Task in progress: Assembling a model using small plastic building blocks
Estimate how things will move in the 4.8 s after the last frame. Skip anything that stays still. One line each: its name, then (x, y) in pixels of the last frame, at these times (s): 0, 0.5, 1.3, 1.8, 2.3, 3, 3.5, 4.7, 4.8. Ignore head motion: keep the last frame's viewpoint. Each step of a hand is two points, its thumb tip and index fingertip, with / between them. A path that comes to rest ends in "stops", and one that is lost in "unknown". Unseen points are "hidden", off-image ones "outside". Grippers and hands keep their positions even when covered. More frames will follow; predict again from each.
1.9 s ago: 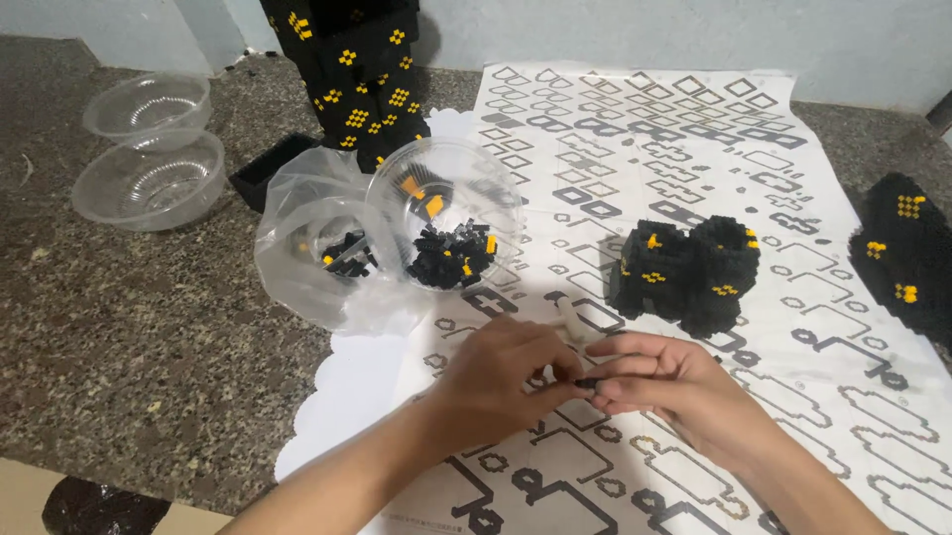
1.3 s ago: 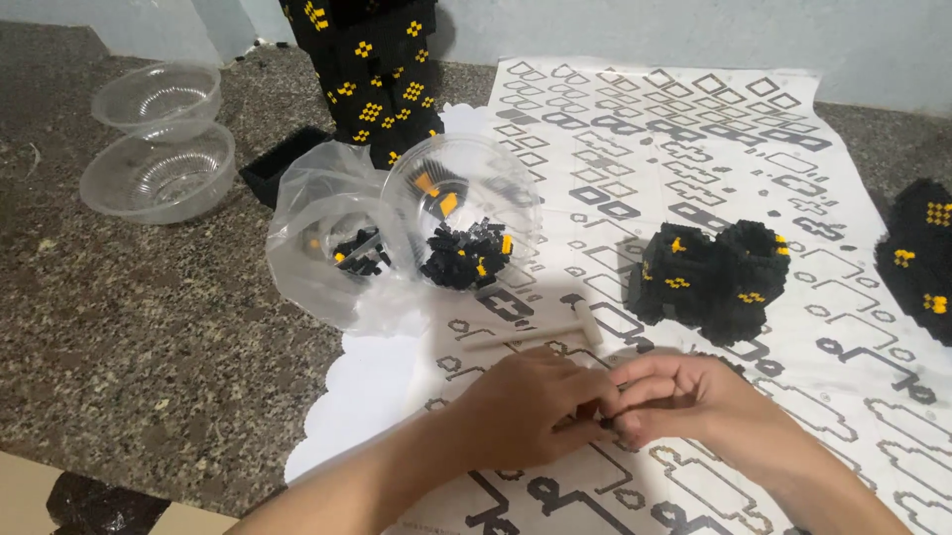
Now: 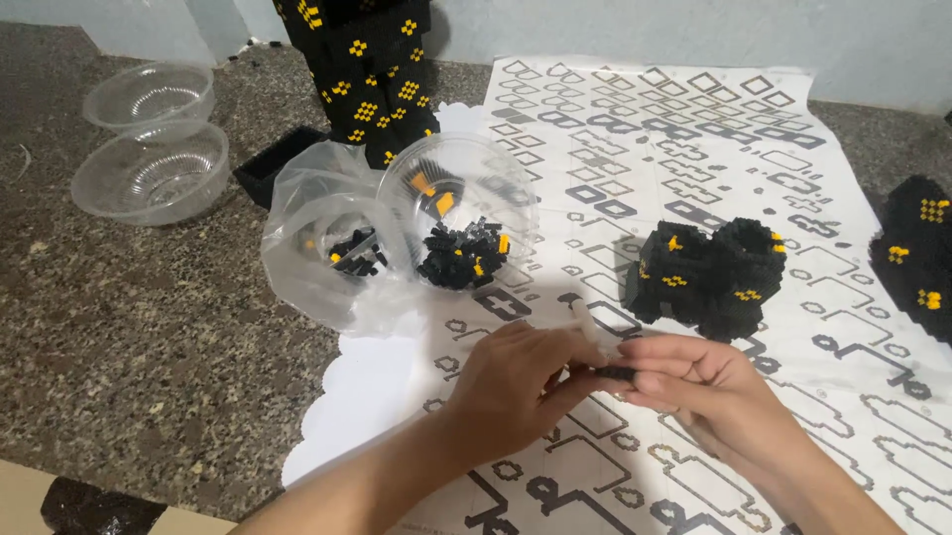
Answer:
small black block strip: (616, 373) (628, 393) (614, 365) (612, 356) (599, 367) (598, 368) (599, 369) (609, 372) (608, 374)
tiny black block: hidden hidden hidden hidden hidden hidden (456, 209) (609, 363) (609, 367)
left hand: (610, 379)/(596, 364) (607, 396)/(595, 394) (621, 402)/(591, 384) (473, 242)/(477, 229) (439, 248)/(495, 218) (464, 241)/(478, 239) (465, 215)/(482, 206) (610, 373)/(625, 350) (609, 376)/(623, 355)
right hand: (645, 385)/(625, 348) (656, 390)/(635, 367) (614, 386)/(595, 357) (623, 389)/(594, 342) (606, 385)/(584, 353) (608, 387)/(585, 360) (610, 385)/(586, 359) (619, 382)/(588, 373) (617, 380)/(604, 396)

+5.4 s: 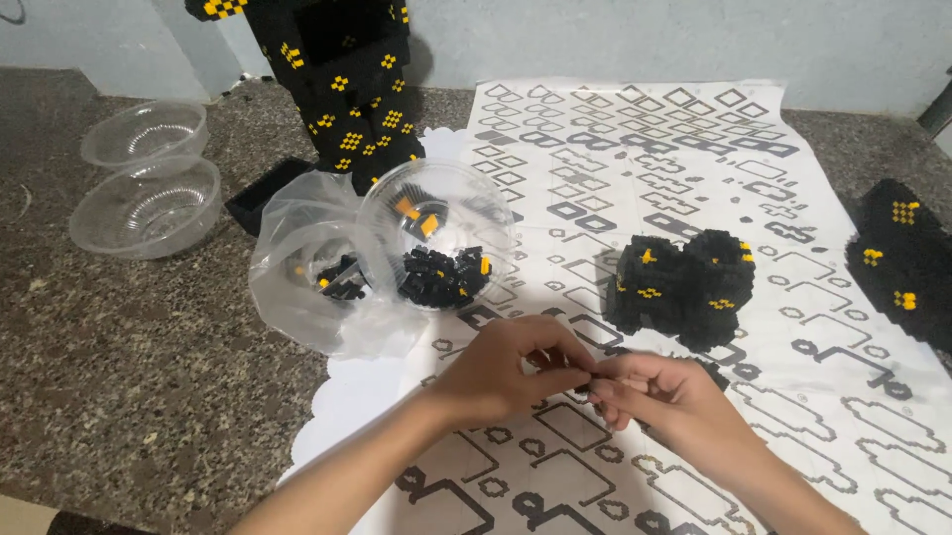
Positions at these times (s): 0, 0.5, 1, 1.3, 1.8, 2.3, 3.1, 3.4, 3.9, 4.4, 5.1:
small black block strip: (586, 385) (600, 374) (604, 372) (604, 368) (607, 372) (610, 373) (616, 342) (628, 338) (624, 338) (617, 343) (592, 356)
left hand: (582, 375)/(591, 370) (584, 371)/(596, 368) (600, 376)/(595, 365) (598, 373)/(599, 356) (595, 376)/(599, 362) (591, 375)/(601, 361) (424, 261)/(426, 254) (419, 274)/(424, 269) (446, 263)/(447, 249) (465, 261)/(470, 254) (578, 355)/(596, 341)
right hand: (598, 387)/(582, 388) (605, 383)/(594, 395) (609, 383)/(592, 368) (609, 384)/(594, 357) (609, 387)/(604, 372) (606, 388)/(605, 376) (632, 347)/(614, 356) (635, 349)/(625, 336) (634, 348)/(624, 335) (629, 353)/(616, 334) (617, 368)/(606, 348)

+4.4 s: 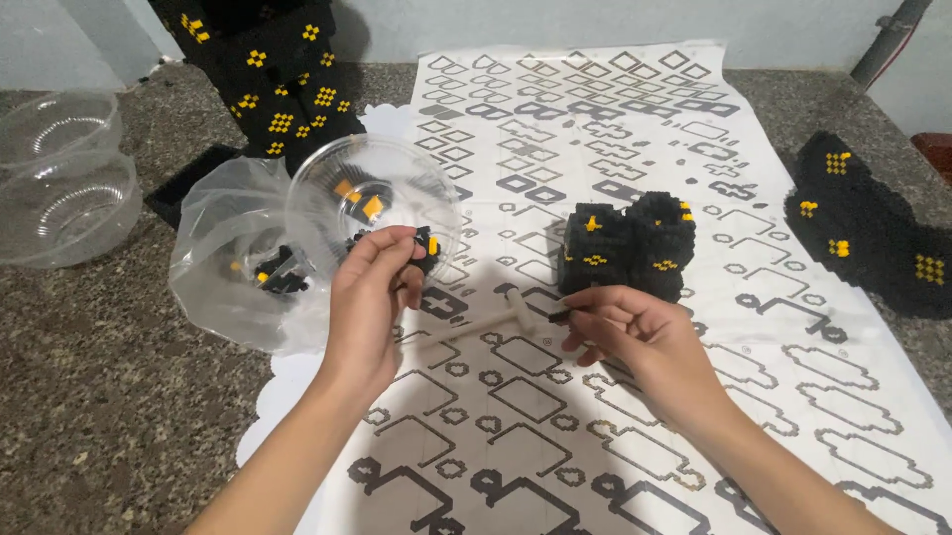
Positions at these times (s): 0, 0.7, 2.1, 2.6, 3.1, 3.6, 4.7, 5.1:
small black block strip: (565, 314) (542, 329) (550, 335) (547, 333) (548, 337) (550, 343) (530, 365) (536, 365)
small white plastic hammer: (470, 327) (470, 327) (470, 327) (470, 327) (470, 327) (470, 327) (490, 325) (528, 335)
left hand: (405, 242)/(411, 235) (527, 329)/(545, 314) (530, 338)/(544, 324) (527, 336)/(540, 325) (524, 335)/(538, 326) (524, 346)/(543, 335) (516, 331)/(522, 331) (521, 351)/(533, 340)
right hand: (577, 323)/(564, 305) (567, 339)/(556, 320) (568, 336)/(553, 329) (569, 337)/(563, 330) (571, 342)/(567, 331) (573, 350)/(570, 337) (548, 370)/(554, 358) (550, 369)/(565, 357)

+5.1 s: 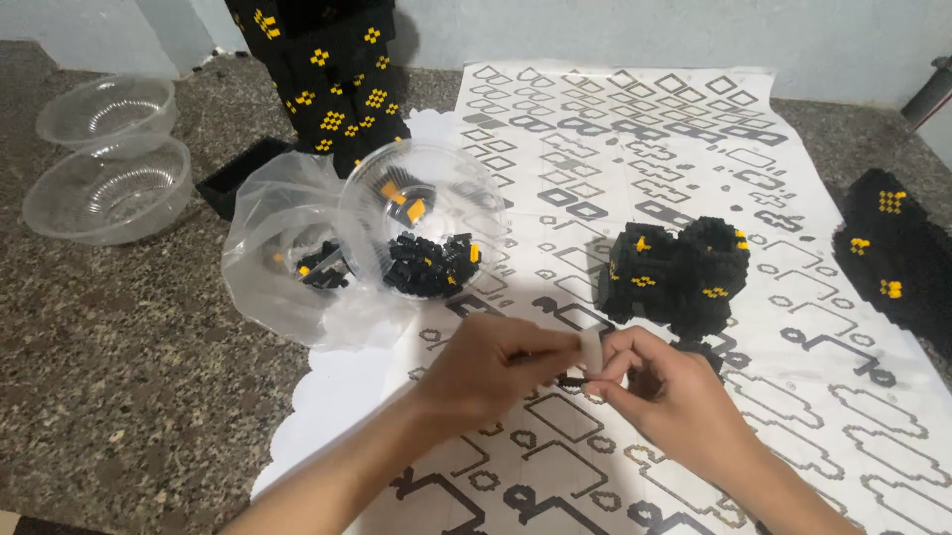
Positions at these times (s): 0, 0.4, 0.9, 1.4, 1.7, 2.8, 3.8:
small white plastic hammer: (573, 351) (574, 349) (574, 358) (570, 342) (571, 355) (565, 349) (510, 334)
left hand: (566, 367)/(577, 357) (574, 359)/(583, 339) (566, 365)/(570, 372) (567, 357)/(584, 339) (567, 361)/(583, 350) (573, 355)/(573, 352) (557, 375)/(564, 362)

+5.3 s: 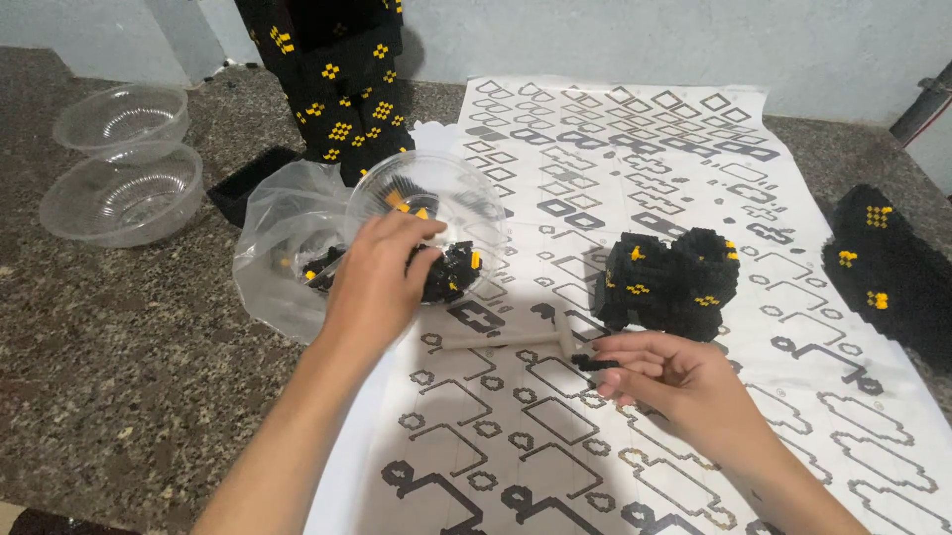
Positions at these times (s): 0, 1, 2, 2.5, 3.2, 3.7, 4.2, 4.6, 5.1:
left hand: (435, 250)/(442, 230) (379, 274)/(426, 227) (408, 276)/(416, 273) (419, 278)/(432, 266) (422, 259)/(424, 252) (452, 295)/(465, 294) (451, 300)/(457, 258) (395, 228)/(395, 224) (300, 279)/(316, 279)

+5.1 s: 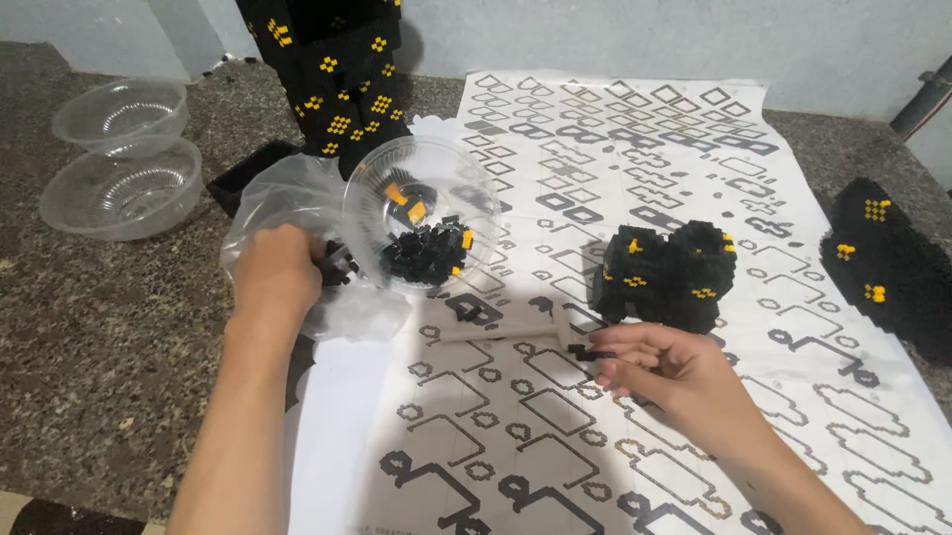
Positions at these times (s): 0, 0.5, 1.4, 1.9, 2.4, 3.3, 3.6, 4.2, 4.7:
left hand: (297, 272)/(313, 272) (288, 270)/(315, 260) (487, 273)/(504, 278) (572, 353)/(583, 354) (569, 352)/(580, 344) (565, 344)/(573, 339) (567, 352)/(577, 344) (568, 357)/(574, 349) (565, 362)/(572, 353)

